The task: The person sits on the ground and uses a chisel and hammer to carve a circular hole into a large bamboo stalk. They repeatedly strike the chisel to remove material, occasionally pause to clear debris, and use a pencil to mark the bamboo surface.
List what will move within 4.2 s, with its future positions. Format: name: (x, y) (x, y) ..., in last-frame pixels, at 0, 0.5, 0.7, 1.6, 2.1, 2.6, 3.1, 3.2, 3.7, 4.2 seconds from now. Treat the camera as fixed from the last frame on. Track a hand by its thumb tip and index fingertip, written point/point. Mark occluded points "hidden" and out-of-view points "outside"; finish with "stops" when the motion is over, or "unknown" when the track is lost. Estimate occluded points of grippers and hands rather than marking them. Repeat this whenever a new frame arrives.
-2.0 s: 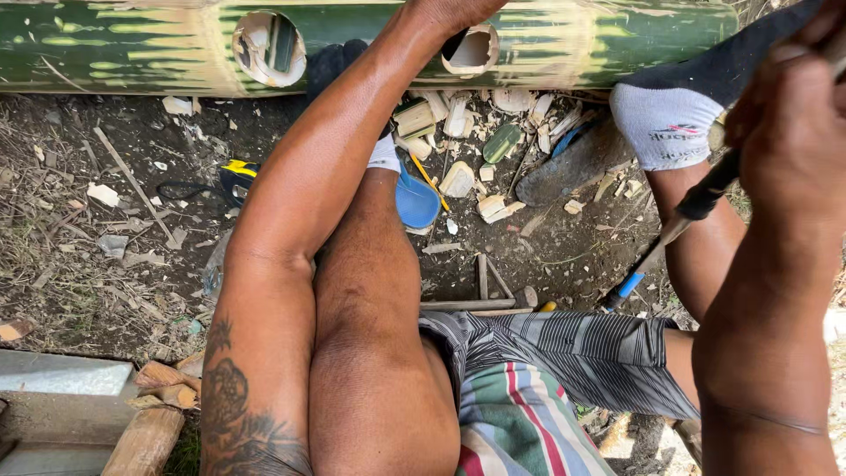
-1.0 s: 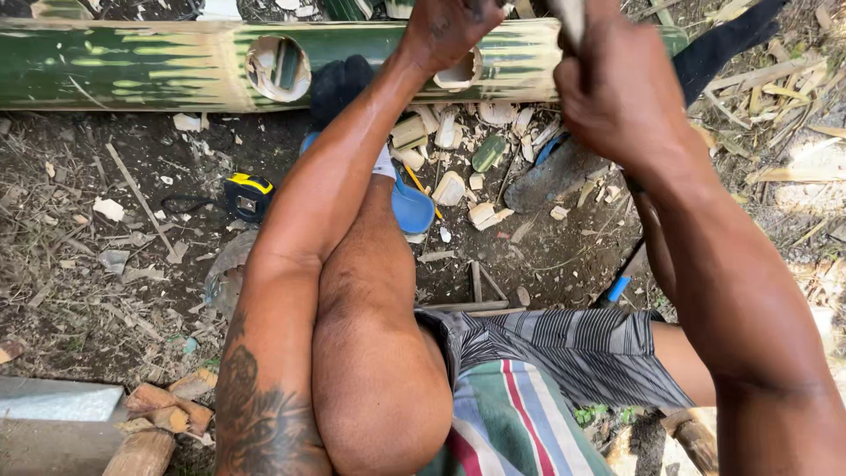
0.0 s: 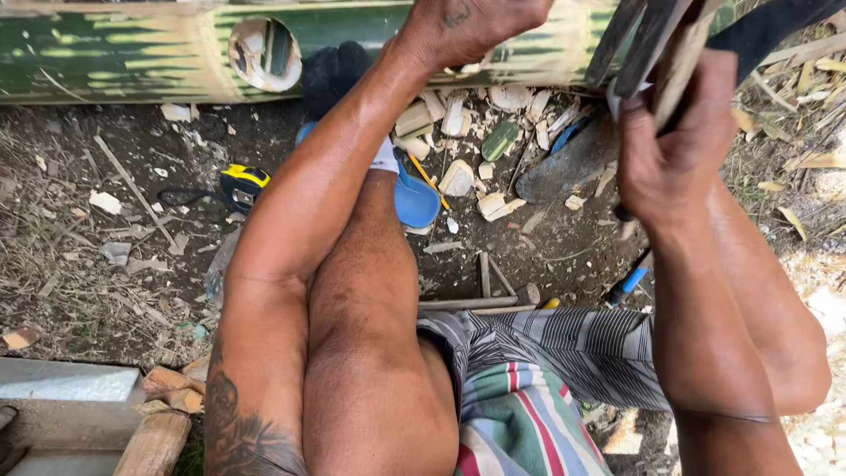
claw hammer with wooden handle: (674, 66) (598, 54) (675, 84) (516, 39) (520, 69) (618, 109) (641, 111) (648, 106) (493, 62) (477, 55)
chisel with wooden handle: (472, 14) (461, 11) (456, 9) (476, 8) (479, 32) (483, 62) (436, 29) (429, 33) (426, 38) (415, 30)
right hand: (643, 96)/(662, 78) (597, 96)/(617, 56) (666, 102)/(666, 78) (530, 106)/(546, 79) (543, 120)/(554, 93) (601, 139)/(609, 129) (618, 126)/(627, 118) (631, 127)/(640, 100) (553, 110)/(563, 70) (541, 114)/(552, 76)

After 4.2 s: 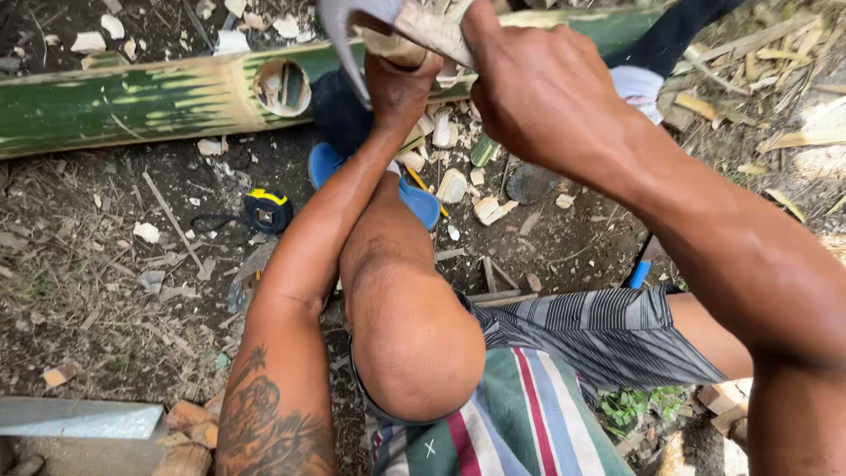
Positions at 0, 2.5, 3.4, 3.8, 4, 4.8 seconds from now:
claw hammer with wooden handle: (436, 33) hidden outside (575, 60) (631, 65) (704, 32)
chisel with wooden handle: (397, 50) hidden hidden (423, 22) (432, 32) (479, 35)
left hand: (439, 49)/(417, 36) outside (508, 0)/outside outside (459, 21)/outside (502, 33)/(491, 17)
right hand: (495, 76)/(497, 41) (577, 2)/outside (563, 36)/(566, 5) (574, 103)/(583, 76) (615, 82)/(621, 79) (628, 61)/(635, 16)

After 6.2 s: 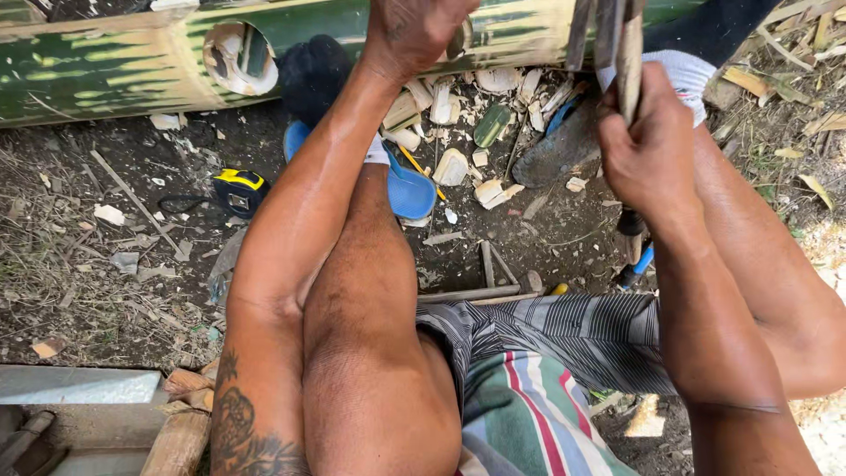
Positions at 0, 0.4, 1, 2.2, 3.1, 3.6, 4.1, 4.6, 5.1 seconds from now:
claw hammer with wooden handle: (629, 79) (721, 62) (706, 53) (554, 60) (733, 57) (595, 34) (750, 57) (602, 31) (574, 0)
right hand: (615, 109)/(618, 104) (685, 80)/(694, 53) (631, 82)/(664, 51) (574, 117)/(585, 78) (720, 92)/(719, 59) (623, 80)/(628, 17) (717, 88)/(725, 60) (632, 76)/(655, 26) (632, 85)/(648, 39)

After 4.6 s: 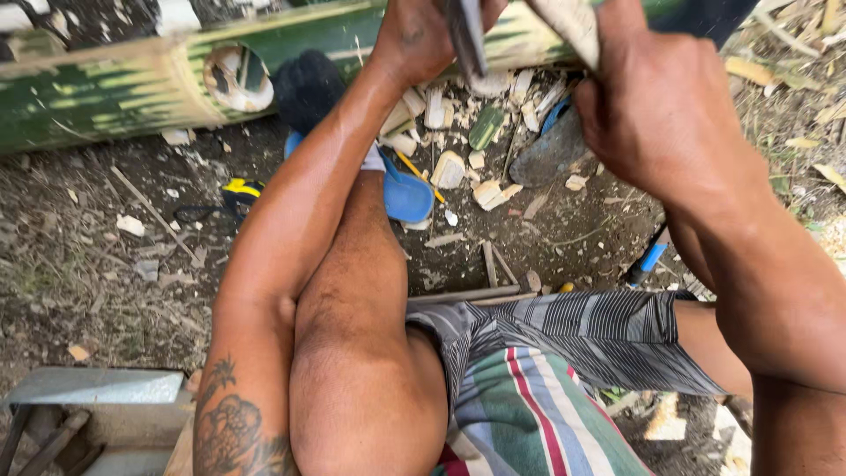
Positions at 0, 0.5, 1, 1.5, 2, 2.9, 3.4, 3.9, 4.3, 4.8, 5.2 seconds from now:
claw hammer with wooden handle: (566, 24) outside (524, 29) (506, 64) outside (477, 56) (491, 52) (497, 122) (557, 158) (536, 222) (497, 228)
chisel with wooden handle: hidden outside (416, 36) outside outside (402, 55) outside (409, 29) (426, 87) (442, 128) (457, 113)
right hand: (601, 70)/(620, 17) (599, 80)/(610, 32) (590, 104)/(611, 52) (534, 125)/(549, 91) (574, 40)/(583, 18) (541, 92)/(550, 56) (529, 125)/(537, 89) (518, 156)/(526, 126) (544, 178)/(560, 171) (525, 242)/(549, 226) (493, 263)/(533, 248)

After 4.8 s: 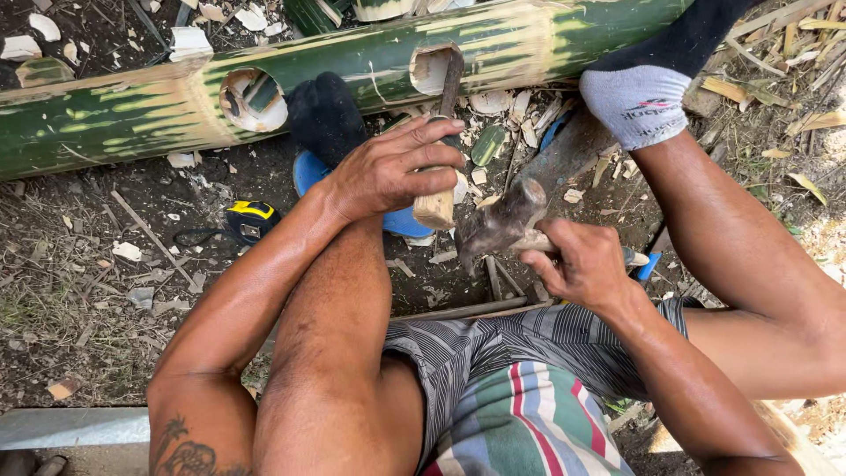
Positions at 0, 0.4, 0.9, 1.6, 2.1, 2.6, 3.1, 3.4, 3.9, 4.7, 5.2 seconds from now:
claw hammer with wooden handle: (531, 238) (495, 244) (514, 335) (502, 274) (499, 230) (502, 266) (516, 307) (500, 257) (490, 169) (528, 231) (529, 253)
chisel with wooden handle: (442, 148) (456, 135) (461, 139) (459, 137) (450, 127) (452, 135) (452, 123) (448, 112) (445, 87) (439, 139) (450, 146)
left hand: (431, 187)/(450, 182) (447, 170)/(467, 168) (451, 166)/(482, 149) (437, 166)/(471, 143) (444, 167)/(469, 159) (449, 163)/(468, 156) (462, 162)/(472, 128) (451, 131)/(471, 95) (454, 134)/(464, 84) (457, 149)/(448, 121) (493, 169)/(502, 180)
right hand: (522, 258)/(545, 242) (492, 277)/(529, 263) (493, 289)/(519, 261) (494, 272)/(522, 255) (493, 250)/(525, 241) (497, 290)/(534, 272) (491, 258)/(519, 248) (486, 250)/(516, 230) (473, 205)/(503, 189) (518, 241)/(535, 243) (516, 266)/(528, 257)

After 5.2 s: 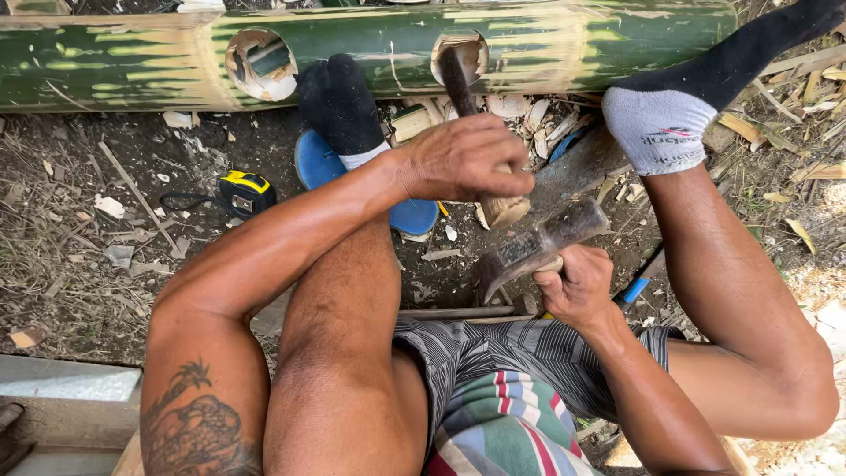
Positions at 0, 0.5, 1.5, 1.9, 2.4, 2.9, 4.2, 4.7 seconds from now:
claw hammer with wooden handle: (547, 258) (558, 300) (528, 294) (526, 328) (526, 247) (525, 270) (494, 199) (493, 187)
chisel with wooden handle: (481, 139) (491, 142) (460, 143) (459, 138) (486, 137) (472, 135) (455, 109) (462, 89)
left hand: (522, 169)/(532, 181) (527, 162)/(539, 166) (489, 159)/(493, 150) (485, 156)/(484, 141) (495, 170)/(522, 179) (493, 176)/(512, 169) (488, 161)/(481, 129) (486, 118)/(507, 104)
right hand: (534, 270)/(545, 262) (534, 293)/(547, 284) (515, 261)/(535, 264) (495, 263)/(513, 257) (508, 258)/(524, 254) (514, 282)/(525, 270) (484, 239)/(513, 233) (486, 201)/(514, 202)

